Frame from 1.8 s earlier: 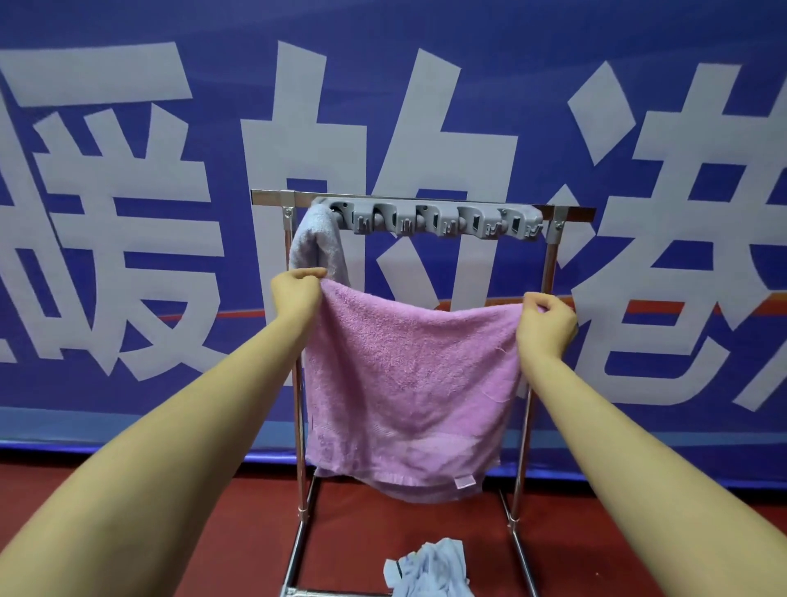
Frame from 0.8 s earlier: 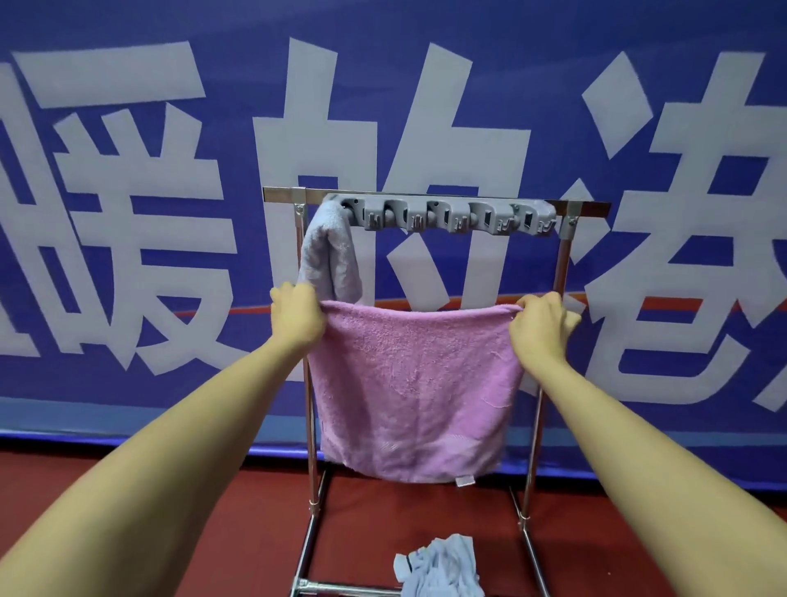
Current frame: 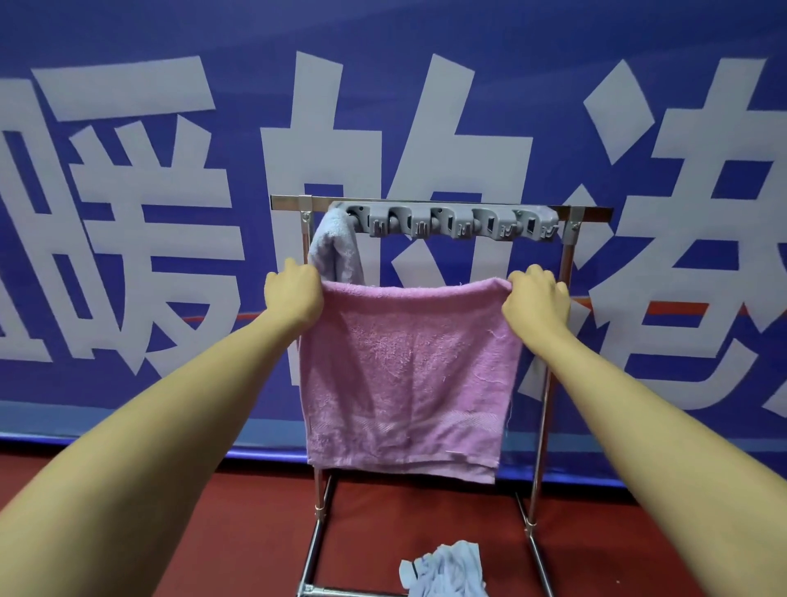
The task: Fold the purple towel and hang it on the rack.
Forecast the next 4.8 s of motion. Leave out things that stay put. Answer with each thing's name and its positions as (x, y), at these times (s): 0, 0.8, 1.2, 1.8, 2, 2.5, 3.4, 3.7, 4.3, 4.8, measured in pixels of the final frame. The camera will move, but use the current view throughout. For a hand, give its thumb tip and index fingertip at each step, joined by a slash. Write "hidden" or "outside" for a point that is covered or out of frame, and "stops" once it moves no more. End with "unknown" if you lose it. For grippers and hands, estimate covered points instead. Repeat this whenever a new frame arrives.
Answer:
purple towel: (408, 378) (412, 381) (411, 379) (409, 388) (409, 393) (422, 413) (417, 429) (429, 405) (443, 387) (411, 388)
left hand: (302, 285)/(307, 284) (304, 287)/(308, 287) (295, 284)/(306, 292) (289, 293)/(307, 290) (302, 290)/(317, 289) (408, 312)/(421, 312) (431, 323)/(425, 300) (431, 348)/(426, 319) (387, 312)/(377, 317) (389, 294)/(361, 303)
right hand: (521, 290)/(516, 279) (535, 297)/(527, 288) (532, 295)/(525, 293) (539, 307)/(517, 296) (529, 313)/(511, 309) (447, 317)/(439, 313) (429, 337)/(429, 335) (451, 297)/(451, 299) (483, 296)/(473, 278) (472, 301)/(469, 304)

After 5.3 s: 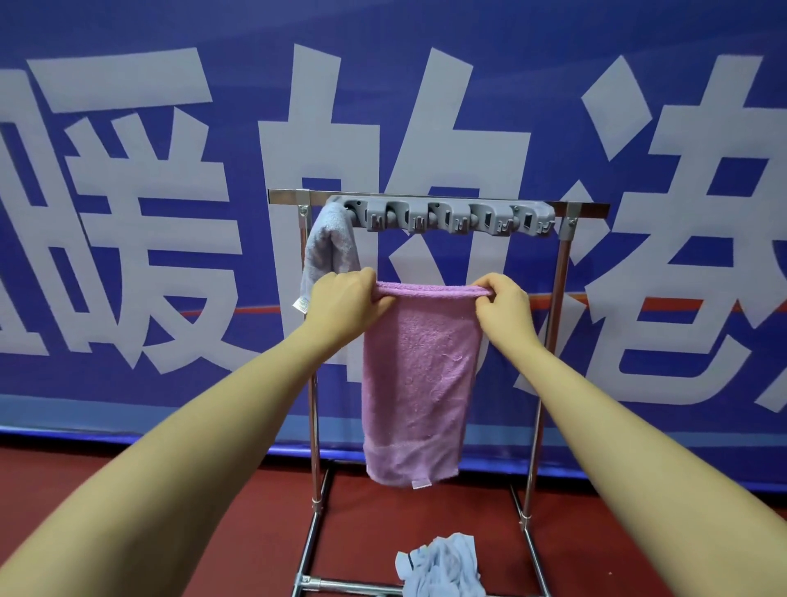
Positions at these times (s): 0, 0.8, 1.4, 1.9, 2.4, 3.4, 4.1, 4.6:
purple towel: (419, 382) (414, 408) (441, 421) (423, 411) (423, 404) (431, 398) (422, 373) (441, 358)
left hand: (392, 287)/(365, 291) (378, 298)/(384, 300) (426, 328)/(435, 307) (419, 318)/(421, 309) (421, 315)/(423, 308) (409, 313)/(395, 309) (397, 300)/(384, 270) (434, 339)/(424, 335)
right hand: (488, 297)/(472, 295) (444, 320)/(441, 301) (436, 315)/(429, 314) (450, 335)/(446, 331) (459, 320)/(448, 316) (441, 315)/(423, 304) (430, 280)/(433, 278) (485, 251)/(486, 248)

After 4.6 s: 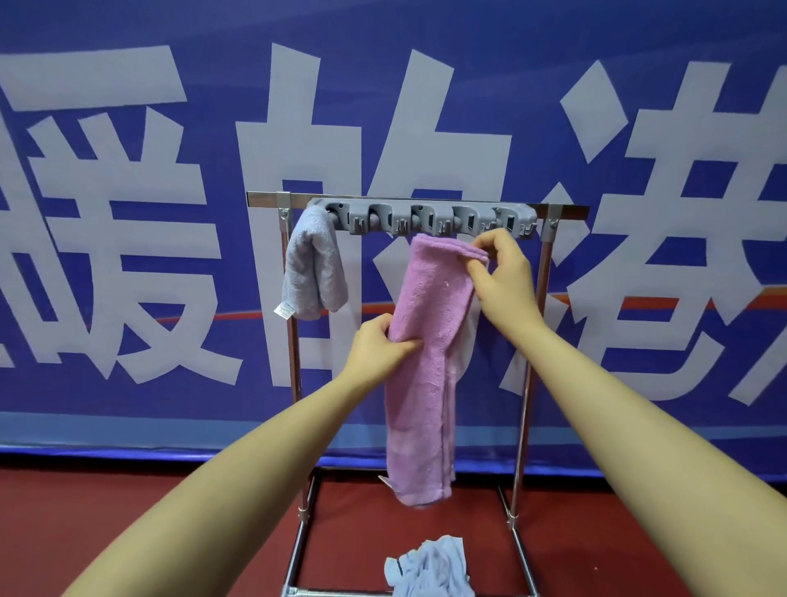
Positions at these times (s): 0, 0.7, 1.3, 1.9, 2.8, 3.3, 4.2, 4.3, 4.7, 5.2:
purple towel: (425, 363) (380, 371) (363, 328) (348, 253) (348, 274) (362, 259) (344, 266) (343, 266) (356, 263) (348, 265)
left hand: (419, 344)/(408, 340) (378, 298)/(381, 296) (362, 287)/(350, 282) (338, 198)/(336, 184) (343, 229)/(342, 213) (344, 217)/(343, 201) (330, 232)/(331, 205) (325, 233)/(314, 208) (309, 238)/(302, 212) (319, 235)/(310, 213)
right hand: (468, 255)/(469, 252) (385, 335)/(409, 309) (416, 270)/(410, 260) (401, 212)/(399, 196) (370, 229)/(367, 217) (389, 227)/(384, 202) (343, 247)/(368, 226) (336, 249)/(375, 230) (374, 265)/(377, 237) (340, 259)/(364, 233)

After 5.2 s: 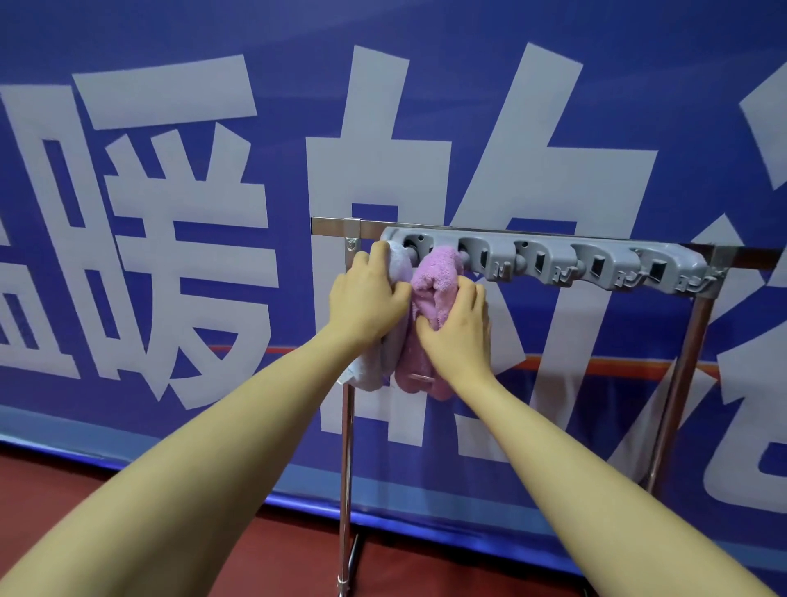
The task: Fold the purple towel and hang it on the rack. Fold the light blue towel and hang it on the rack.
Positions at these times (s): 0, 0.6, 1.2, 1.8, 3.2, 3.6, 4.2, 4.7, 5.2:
purple towel: (428, 318) (434, 317) (445, 321) stops
left hand: (396, 280)/(385, 250) (402, 300)/(398, 253) (441, 499)/(441, 468) outside outside (541, 573)/(544, 534) (504, 458)/(508, 436) (571, 534)/(551, 452) (532, 459)/(540, 462)
right hand: (420, 312)/(453, 278) (429, 300)/(468, 273) (500, 498)/(498, 484) outside (517, 588)/(518, 592) (552, 529)/(552, 542) (538, 575)/outside (598, 451)/(571, 446) (591, 591)/(584, 518)

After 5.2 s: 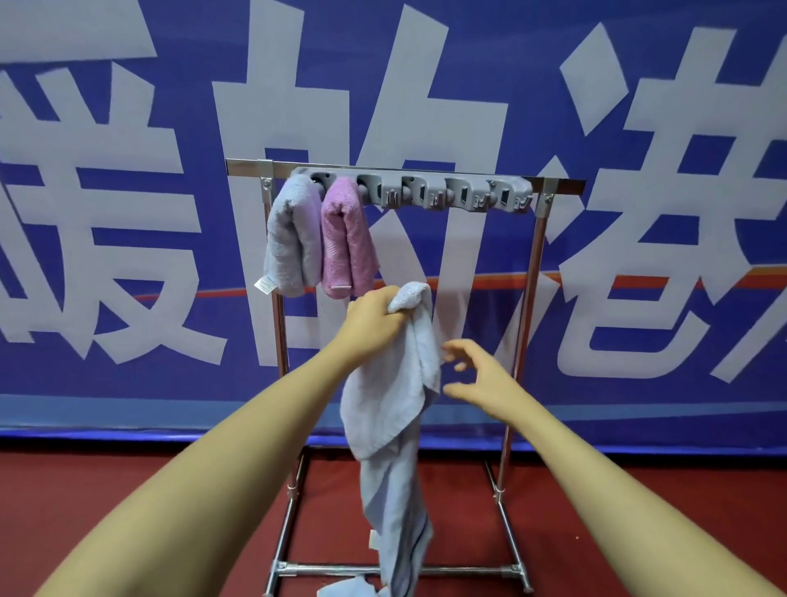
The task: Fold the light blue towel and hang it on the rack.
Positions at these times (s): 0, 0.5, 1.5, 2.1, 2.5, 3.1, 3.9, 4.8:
light blue towel with stripes: (392, 418) (381, 398) (418, 396) (389, 408) (403, 386) (367, 408) (398, 405) (368, 385)
left hand: (400, 313)/(408, 317) (365, 297)/(349, 304) (395, 332)/(380, 350) (376, 334)/(368, 338) (369, 355)/(361, 367) (367, 314)/(367, 307) (363, 347)/(366, 354) (359, 314)/(365, 298)
right hand: (442, 393)/(439, 353) (452, 343)/(435, 341) (438, 288)/(423, 282) (410, 300)/(409, 308) (439, 269)/(423, 266) (385, 314)/(383, 316) (411, 308)/(401, 301) (381, 292)/(367, 290)

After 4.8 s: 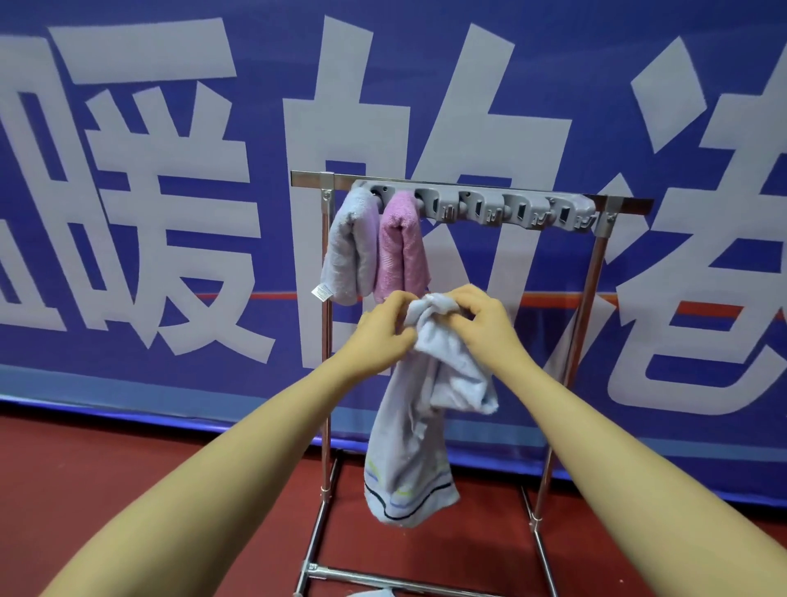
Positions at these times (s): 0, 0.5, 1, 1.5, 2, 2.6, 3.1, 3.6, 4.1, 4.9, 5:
light blue towel with stripes: (422, 400) (450, 405) (477, 406) (444, 407) (465, 416) (448, 434) (444, 420) (459, 392) (453, 374) (443, 363) (443, 361)
left hand: (416, 328)/(422, 312) (423, 359)/(423, 348) (438, 343)/(433, 354) (403, 306)/(423, 300) (445, 305)/(452, 304) (476, 332)/(486, 332) (453, 326)/(451, 321) (366, 302)/(385, 276) (344, 280)/(359, 265) (335, 279)/(348, 288) (338, 278)/(349, 287)
right hand: (439, 307)/(427, 305) (472, 308)/(463, 300) (504, 305)/(497, 299) (520, 316)/(499, 304) (508, 302)/(499, 283) (484, 305)/(482, 340) (490, 304)/(488, 325) (571, 290)/(563, 294) (587, 310)/(574, 273) (570, 301)/(565, 283) (563, 301)/(563, 281)

